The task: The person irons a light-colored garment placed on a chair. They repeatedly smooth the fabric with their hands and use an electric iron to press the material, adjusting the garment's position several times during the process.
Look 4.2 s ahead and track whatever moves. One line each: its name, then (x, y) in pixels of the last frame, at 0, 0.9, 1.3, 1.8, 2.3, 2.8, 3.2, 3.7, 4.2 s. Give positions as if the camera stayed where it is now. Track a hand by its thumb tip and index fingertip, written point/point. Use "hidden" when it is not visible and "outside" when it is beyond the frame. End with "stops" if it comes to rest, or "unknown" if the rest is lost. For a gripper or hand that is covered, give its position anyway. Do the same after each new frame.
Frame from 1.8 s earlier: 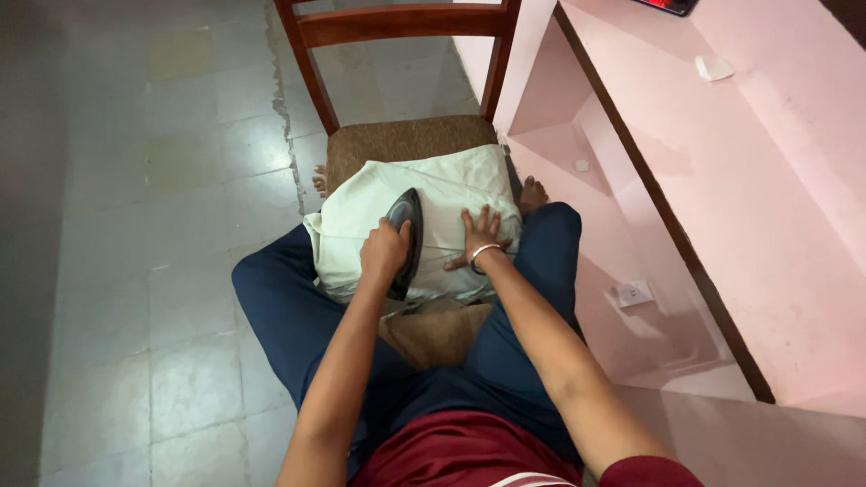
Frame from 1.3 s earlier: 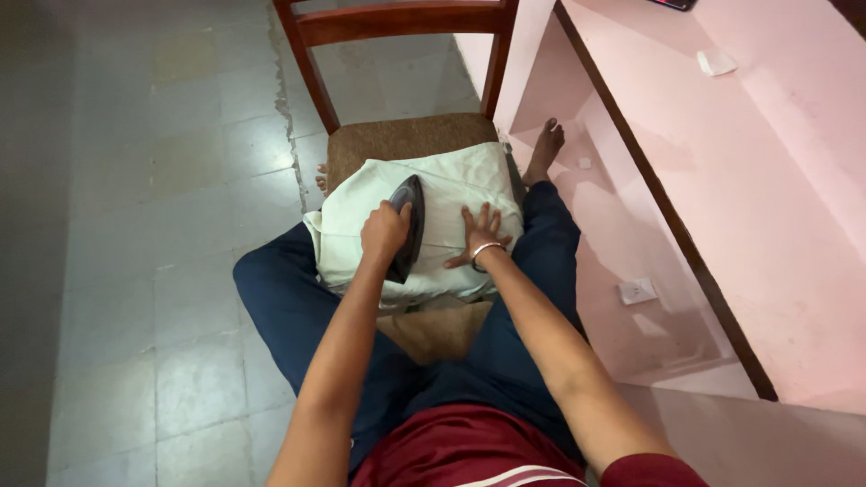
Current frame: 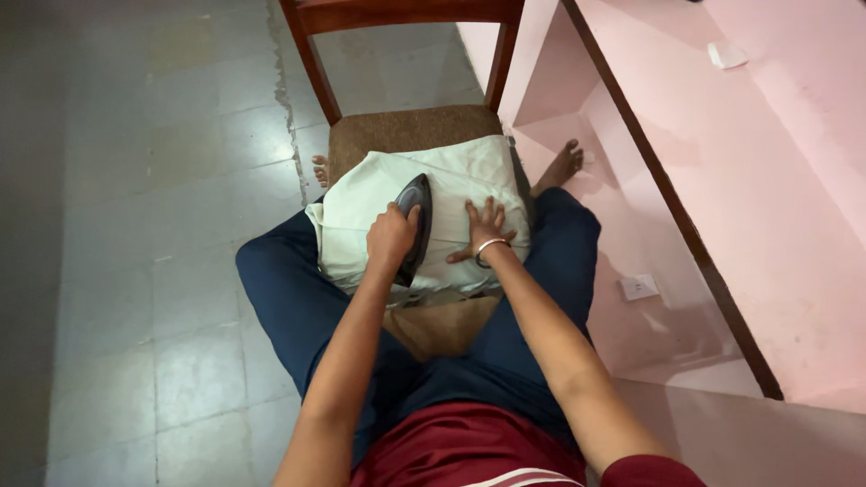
black electric iron: (411, 230) (410, 223) (410, 231) (412, 213) (415, 238) (415, 216) (418, 225) (421, 223) (425, 210)
left hand: (417, 206)/(396, 216) (416, 198)/(395, 208) (417, 210)/(397, 219) (418, 187)/(399, 198) (423, 217)/(403, 225) (423, 192)/(402, 202) (425, 201)/(405, 211) (431, 198)/(411, 207) (434, 185)/(414, 192)

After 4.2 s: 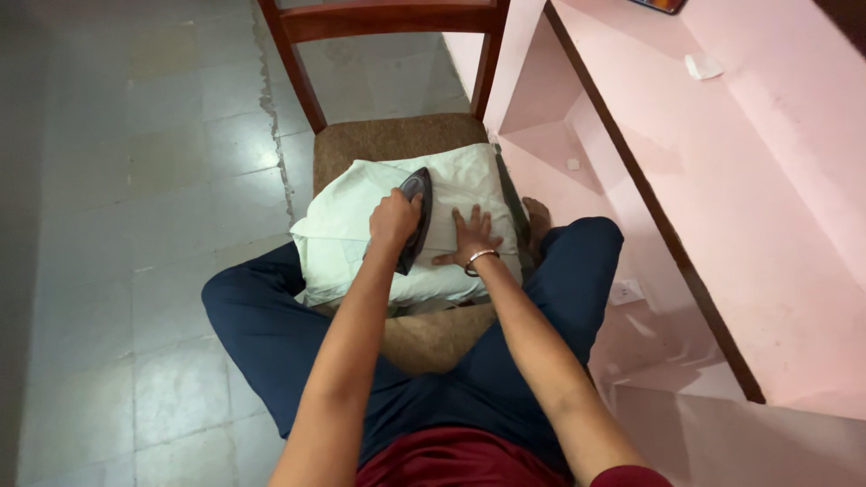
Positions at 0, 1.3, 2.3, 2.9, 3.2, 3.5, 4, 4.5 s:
black electric iron: (411, 221) (425, 232) (461, 216) (484, 239) (482, 236) (481, 218) (479, 234) (475, 225)
left hand: (421, 195)/(400, 202) (438, 210)/(419, 215) (388, 237)/(341, 219) (388, 233)/(341, 218) (389, 239)/(349, 212) stops
right hand: (434, 267)/(455, 208) (447, 215)/(457, 221) (453, 179)/(472, 191) (481, 202)/(499, 216) (479, 198)/(497, 215) (477, 178)/(494, 198) (475, 198)/(496, 209) (471, 187)/(491, 202)

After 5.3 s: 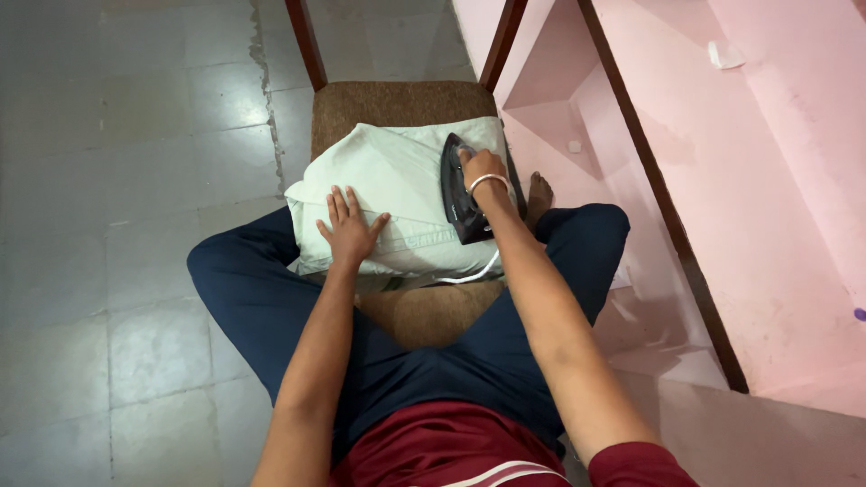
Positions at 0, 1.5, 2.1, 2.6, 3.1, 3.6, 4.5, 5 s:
black electric iron: (465, 191) (457, 217) (447, 200) (450, 203) (459, 221) (455, 215) (441, 224) (426, 198)
right hand: (461, 150)/(476, 165) (448, 179)/(468, 192) (438, 160)/(457, 173) (441, 164)/(460, 178) (452, 187)/(472, 202) (447, 176)/(465, 191) (426, 192)/(446, 203) (411, 163)/(431, 172)

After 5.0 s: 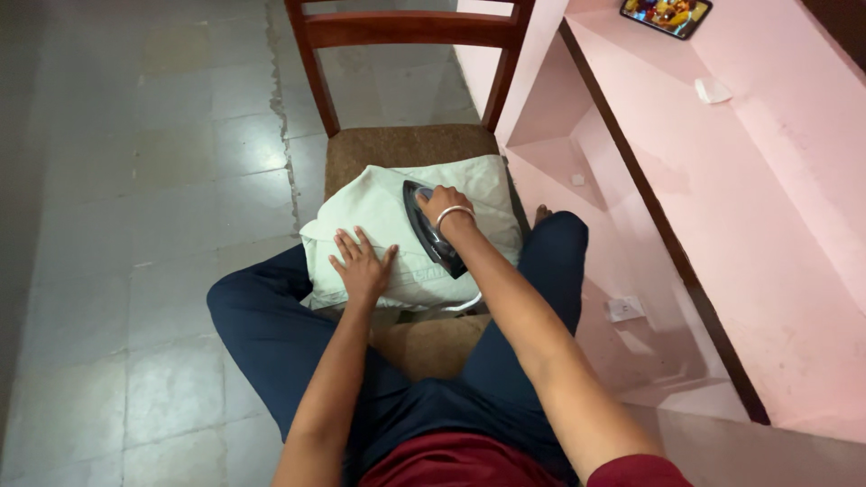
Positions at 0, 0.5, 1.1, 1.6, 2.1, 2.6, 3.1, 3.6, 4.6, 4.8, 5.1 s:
black electric iron: (433, 229) (445, 246) (448, 250) (441, 246) (442, 237) (470, 262) (454, 250) (427, 222) (468, 256) (456, 244) (446, 228)
left hand: (396, 247)/(354, 227) (392, 242)/(370, 229) (592, 466)/(625, 445) (626, 437)/(654, 427) (545, 278)/(576, 262) (381, 256)/(354, 231) (375, 251)/(336, 236) (378, 253)/(335, 238) stops
right hand: (417, 196)/(437, 203) (430, 218)/(452, 226) (432, 219)/(452, 226) (428, 208)/(448, 217) (429, 211)/(449, 220) (459, 237)/(479, 246) (440, 219)/(459, 228) (416, 199)/(428, 179) (459, 237)/(467, 216) (447, 223)/(455, 204) (437, 206)/(444, 192)

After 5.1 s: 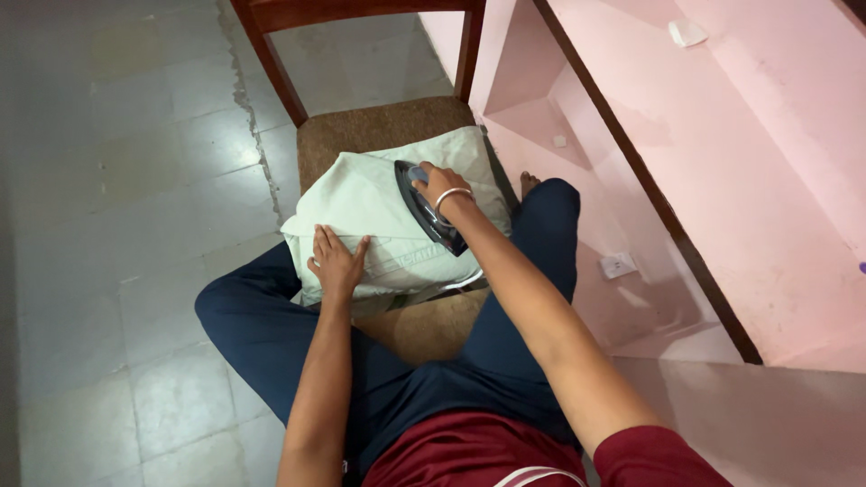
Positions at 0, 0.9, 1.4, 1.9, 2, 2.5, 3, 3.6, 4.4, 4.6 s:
black electric iron: (429, 206) (425, 237) (415, 226) (414, 221) (419, 226) (428, 242) (410, 218) (409, 209) (451, 239) (450, 234)
left hand: (368, 239)/(322, 226) (362, 237)/(325, 226) (363, 237)/(326, 226) (371, 246)/(347, 218) (372, 247)/(348, 219) (365, 241)/(328, 218) stops
right hand: (416, 184)/(423, 169) (410, 218)/(415, 198) (397, 205)/(403, 187) (396, 201)/(402, 181) (404, 207)/(408, 185) (413, 223)/(421, 199) (393, 197)/(401, 179) (393, 188)/(400, 171) (441, 221)/(451, 198) (436, 212)/(446, 191)

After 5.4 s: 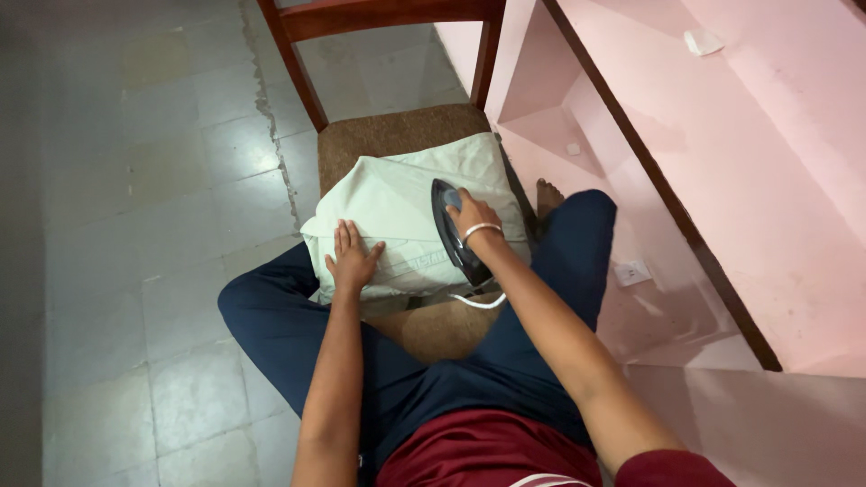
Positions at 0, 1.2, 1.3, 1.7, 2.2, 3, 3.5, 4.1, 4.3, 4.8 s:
black electric iron: (461, 231) (464, 216) (463, 217) (465, 239) (458, 240) (440, 222) (455, 248) (419, 228) (421, 230) (438, 236)
right hand: (449, 207)/(460, 191) (453, 185)/(468, 181) (452, 186)/(467, 181) (455, 221)/(465, 199) (448, 219)/(457, 198) (426, 202)/(433, 185) (443, 234)/(448, 211) (408, 215)/(418, 190) (415, 220)/(414, 195) (436, 230)/(433, 202)

